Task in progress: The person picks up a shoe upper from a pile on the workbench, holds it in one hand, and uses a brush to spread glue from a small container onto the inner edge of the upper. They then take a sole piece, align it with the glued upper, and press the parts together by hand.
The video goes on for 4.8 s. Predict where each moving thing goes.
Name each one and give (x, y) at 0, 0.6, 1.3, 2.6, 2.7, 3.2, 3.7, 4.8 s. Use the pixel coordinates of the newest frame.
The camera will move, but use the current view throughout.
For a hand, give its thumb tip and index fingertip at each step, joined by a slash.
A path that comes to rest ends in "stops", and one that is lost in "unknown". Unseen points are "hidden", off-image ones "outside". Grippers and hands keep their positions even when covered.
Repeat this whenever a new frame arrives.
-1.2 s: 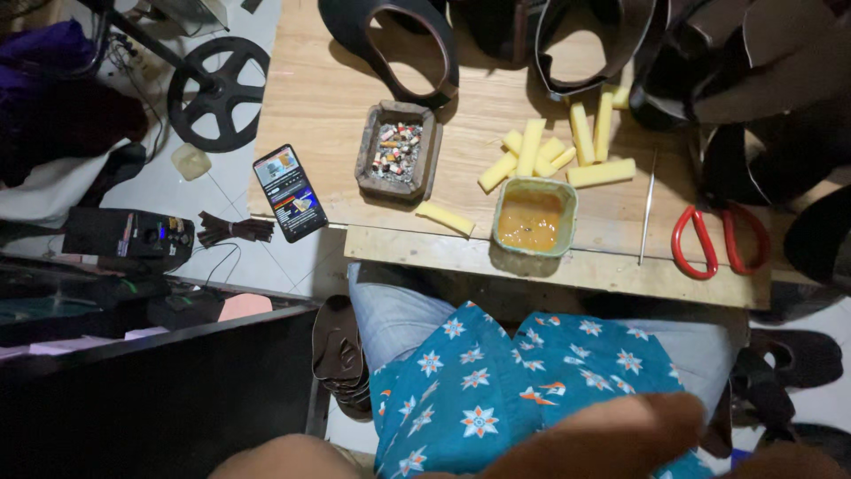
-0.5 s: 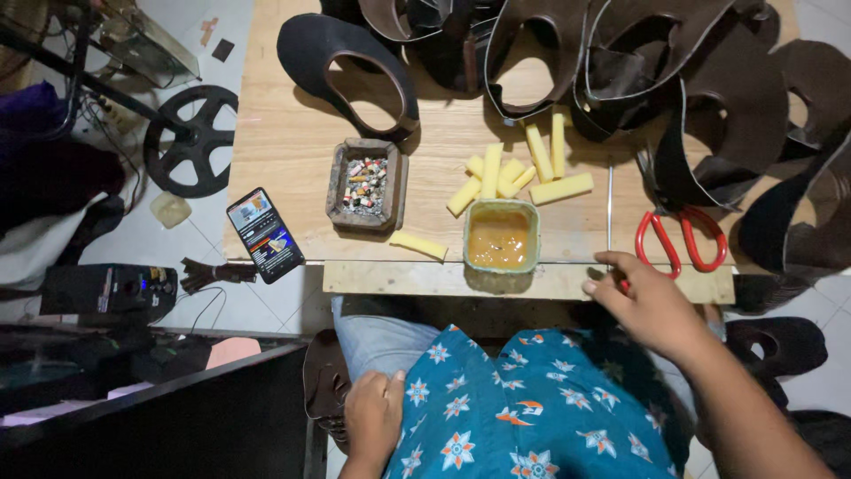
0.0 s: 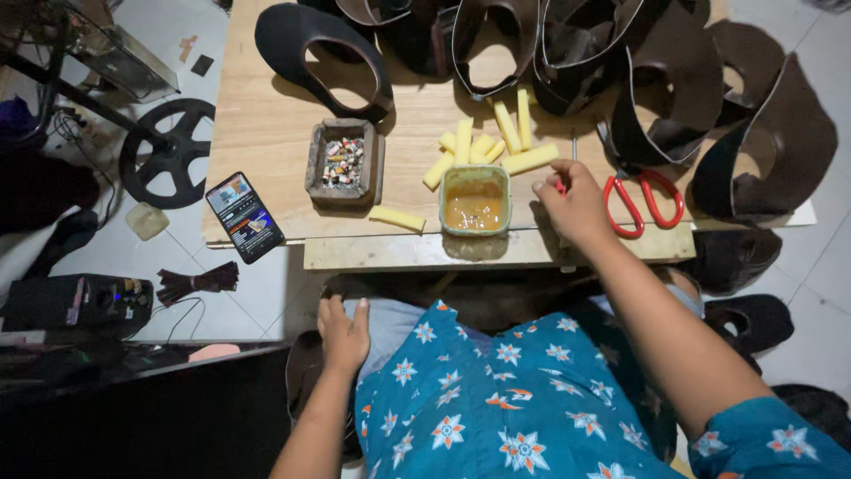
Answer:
brown leather shoe upper: (588, 33) (588, 33) (588, 33) (588, 33) (588, 33) outside (460, 229) (437, 266)
small brush with red-tipped handle: (561, 194) (552, 220) stops
left hand: (373, 273)/(334, 261) (457, 349)/(424, 277) (449, 256)/(457, 229) (453, 295)/(457, 289) (422, 300)/(431, 314) (393, 307)/(401, 304) (448, 249)/(456, 235) (445, 259)/(445, 287)
right hand: (518, 164)/(540, 139) (461, 369)/(436, 344) (458, 278)/(452, 260) (514, 229)/(499, 174) (566, 65)/(586, 27) outside (536, 214)/(519, 204) (474, 313)/(463, 259)

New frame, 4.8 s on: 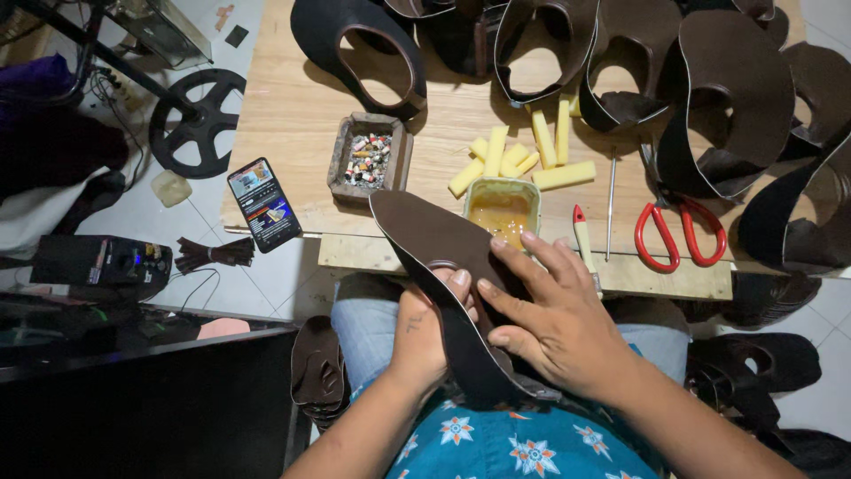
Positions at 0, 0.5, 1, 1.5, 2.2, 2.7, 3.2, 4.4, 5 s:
brown leather shoe upper: (459, 286) (457, 287) (471, 289) (469, 289) (466, 294) (456, 290) (474, 297) (469, 309) (472, 313)
left hand: (466, 275)/(463, 304) (467, 274)/(465, 303) (466, 280)/(480, 295) (473, 285)/(476, 304) (458, 276)/(465, 291) (461, 272)/(466, 295) (470, 281)/(469, 306) (474, 301)/(474, 326) (475, 305)/(473, 333)
right hand: (492, 337)/(486, 278) (495, 330)/(479, 264) (537, 270)/(535, 220) (522, 293)/(517, 253) (523, 347)/(493, 290) (529, 339)/(496, 280) (521, 302)/(527, 263) (511, 311)/(518, 293) (515, 322)/(517, 299)

